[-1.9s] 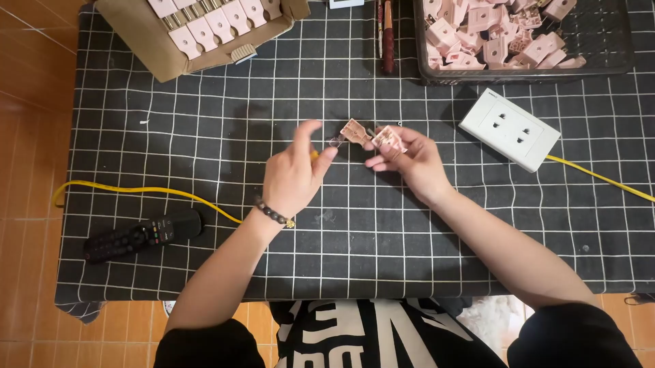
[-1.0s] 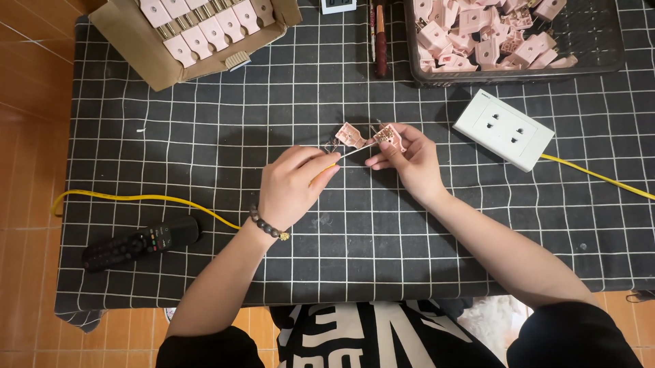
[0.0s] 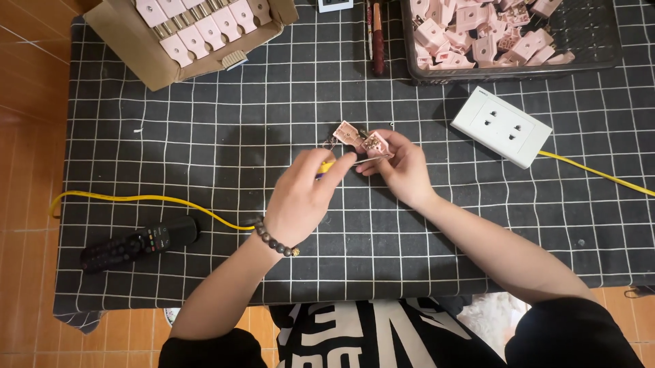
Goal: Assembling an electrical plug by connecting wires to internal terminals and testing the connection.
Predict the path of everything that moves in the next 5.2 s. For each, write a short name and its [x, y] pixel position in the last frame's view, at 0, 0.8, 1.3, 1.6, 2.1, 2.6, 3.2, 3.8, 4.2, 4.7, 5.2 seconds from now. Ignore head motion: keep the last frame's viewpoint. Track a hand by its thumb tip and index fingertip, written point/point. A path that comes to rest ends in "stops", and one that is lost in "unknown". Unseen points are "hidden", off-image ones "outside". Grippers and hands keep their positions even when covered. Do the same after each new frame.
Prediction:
yellow and blue screwdriver: [340, 166] [335, 162] [338, 167] [337, 166] [338, 149] [353, 148] [355, 156] [357, 142] stops
left hand: [337, 171]/[349, 158] [332, 166]/[333, 166] [339, 174]/[335, 164] [338, 170]/[336, 150] [348, 152]/[358, 139] [365, 161]/[367, 153] [353, 157]/[374, 150] [347, 141]/[345, 142] [347, 142]/[344, 143] [345, 144]/[343, 146] [350, 149]/[345, 152]
right hand: [370, 151]/[367, 134] [373, 145]/[372, 130] [370, 147]/[369, 131] [370, 147]/[369, 131] [373, 147]/[370, 132] [377, 146]/[374, 129] [378, 144]/[376, 128] [373, 141]/[370, 128] stops

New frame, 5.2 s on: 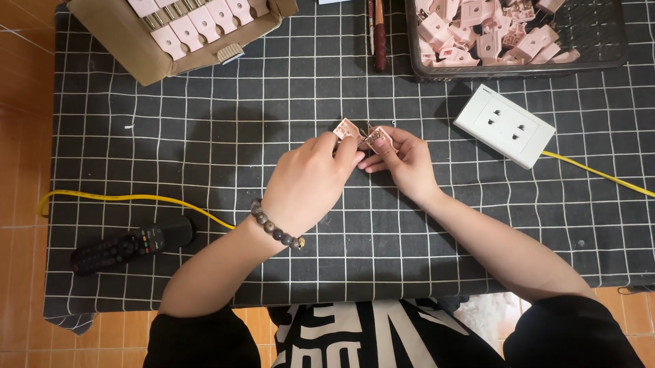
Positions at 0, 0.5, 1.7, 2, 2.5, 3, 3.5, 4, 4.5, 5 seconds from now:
yellow and blue screwdriver: [360, 145] [356, 157] [362, 149] [363, 149] [363, 155] [356, 155] [302, 101] [301, 108] stops
pink plug body with prongs: [378, 140] [373, 140] [381, 135] [383, 139] [376, 139] [378, 141] [394, 129] [395, 128] stops
pink plug cover: [346, 130] [346, 130] [346, 130] [346, 130] [346, 130] [346, 130] [346, 130] [358, 133] [390, 142] [385, 141]
left hand: [352, 151]/[346, 154] [367, 157]/[384, 136] [362, 152]/[381, 138] [356, 152]/[381, 140] [366, 159]/[385, 147] [352, 156]/[372, 146] [296, 108]/[296, 91] [355, 150]/[360, 138] [375, 153]/[384, 126] [370, 152]/[377, 129]
right hand: [375, 139]/[367, 130] [375, 143]/[370, 130] [378, 144]/[369, 128] [379, 143]/[370, 128] [375, 139]/[370, 125] [375, 143]/[367, 130] [396, 126]/[386, 119] [397, 126]/[387, 118] [394, 127]/[385, 119] [389, 131]/[388, 113]

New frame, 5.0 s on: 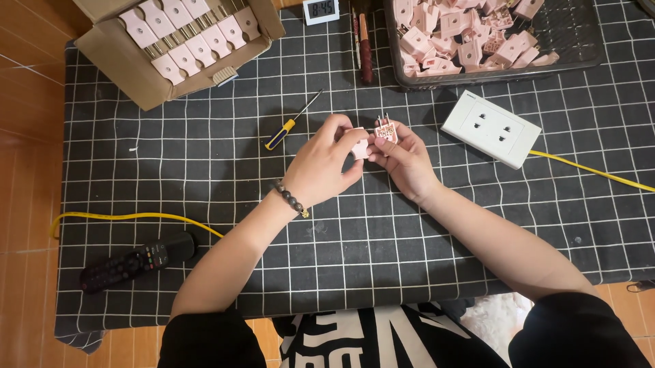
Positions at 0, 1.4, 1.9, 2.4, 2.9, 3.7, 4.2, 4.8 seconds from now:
pink plug body with prongs: [386, 133] [377, 138] [376, 141] stops
pink plug cover: [360, 148] [364, 141] [358, 141] [364, 132] [350, 126] [369, 133] [371, 136] [372, 138]
left hand: [359, 160]/[364, 138] [370, 152]/[364, 127] [365, 152]/[352, 132] [354, 140]/[360, 128] [348, 131]/[353, 112] [364, 149]/[365, 149] [368, 155]/[368, 148] [376, 160]/[370, 143]
right hand: [378, 139]/[376, 122] [382, 133]/[366, 126] [383, 135]/[367, 124] [380, 137]/[363, 129] [384, 135]/[360, 126] [382, 140]/[363, 123] [382, 141]/[366, 124] [368, 146]/[358, 131]

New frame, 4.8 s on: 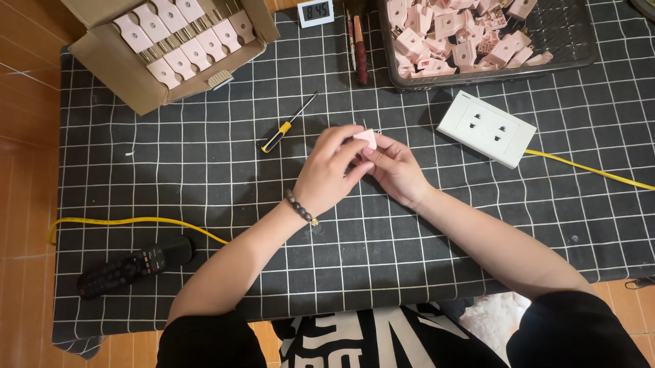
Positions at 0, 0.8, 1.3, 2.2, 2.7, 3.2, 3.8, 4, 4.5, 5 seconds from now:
yellow and blue screwdriver: [288, 125] [288, 125] [288, 125] [288, 125] [288, 125] [288, 125] [288, 125] [298, 112] [288, 126] [288, 126]
pink plug body with prongs: [367, 141] [362, 154] [408, 111] [386, 126] [365, 144] [368, 138] [380, 123] [394, 111] [384, 121] [366, 140]
pink plug cover: [365, 139] [364, 154] [408, 111] [386, 127] [365, 145] [368, 139] [380, 124] [394, 112] [384, 122] [367, 141]
small metal screw: hidden hidden hidden hidden hidden hidden [334, 147] [334, 147] [347, 146] [362, 144]
left hand: [372, 161]/[366, 144] [363, 146]/[368, 136] [367, 162]/[370, 135] [358, 154]/[365, 143] [350, 142]/[344, 122] [359, 144]/[348, 122] [329, 121]/[326, 114] [297, 132]/[302, 135] [330, 153]/[335, 147] [357, 143]/[359, 139]
right hand: [364, 147]/[354, 132] [350, 164]/[345, 152] [404, 116]/[397, 115] [377, 134]/[381, 121] [358, 156]/[361, 134] [360, 149]/[363, 134] [372, 134]/[372, 126] [387, 119]/[386, 115] [375, 129]/[378, 122] [355, 155]/[360, 143]

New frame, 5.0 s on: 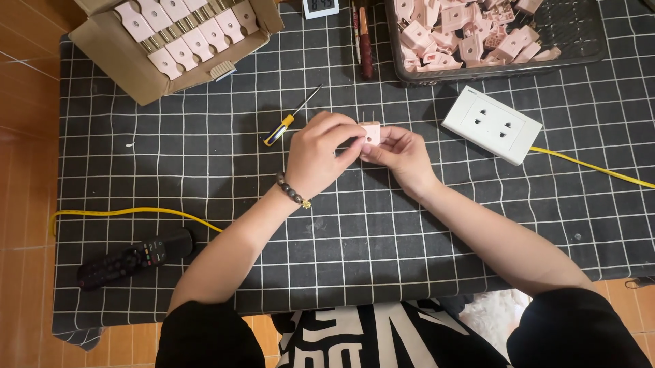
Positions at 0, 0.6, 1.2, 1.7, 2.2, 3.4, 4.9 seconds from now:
yellow and blue screwdriver: [290, 119] [290, 119] [290, 119] [290, 119] [290, 119] [295, 118] [346, 141]
small metal screw: [365, 138] [366, 142] [368, 141] [366, 138] [367, 142] [374, 136] [379, 130]
left hand: [361, 136]/[363, 133] [361, 141]/[361, 141] [361, 144]/[360, 143] [359, 141]/[360, 139] [362, 145]/[362, 142] [282, 144]/[282, 119] [349, 147]/[343, 133]
right hand: [357, 149]/[363, 137] [357, 151]/[362, 140] [357, 149]/[363, 139] [360, 145]/[366, 138] [357, 150]/[363, 140] [364, 143]/[369, 133] [369, 137]/[374, 129]

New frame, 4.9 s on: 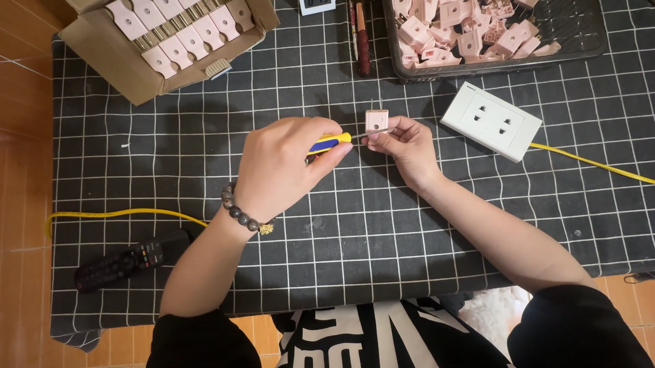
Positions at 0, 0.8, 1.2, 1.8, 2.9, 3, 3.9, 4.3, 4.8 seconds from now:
yellow and blue screwdriver: [343, 139] [340, 141] [333, 141] [342, 152] [355, 158] [336, 150] [355, 157] [349, 153] [338, 149]
left hand: [346, 145]/[339, 131] [347, 147]/[336, 140] [344, 139]/[327, 137] [363, 163]/[343, 163] [369, 165]/[372, 154] [364, 157]/[352, 138] [357, 158]/[377, 147] [352, 158]/[369, 145] [348, 149]/[343, 125]

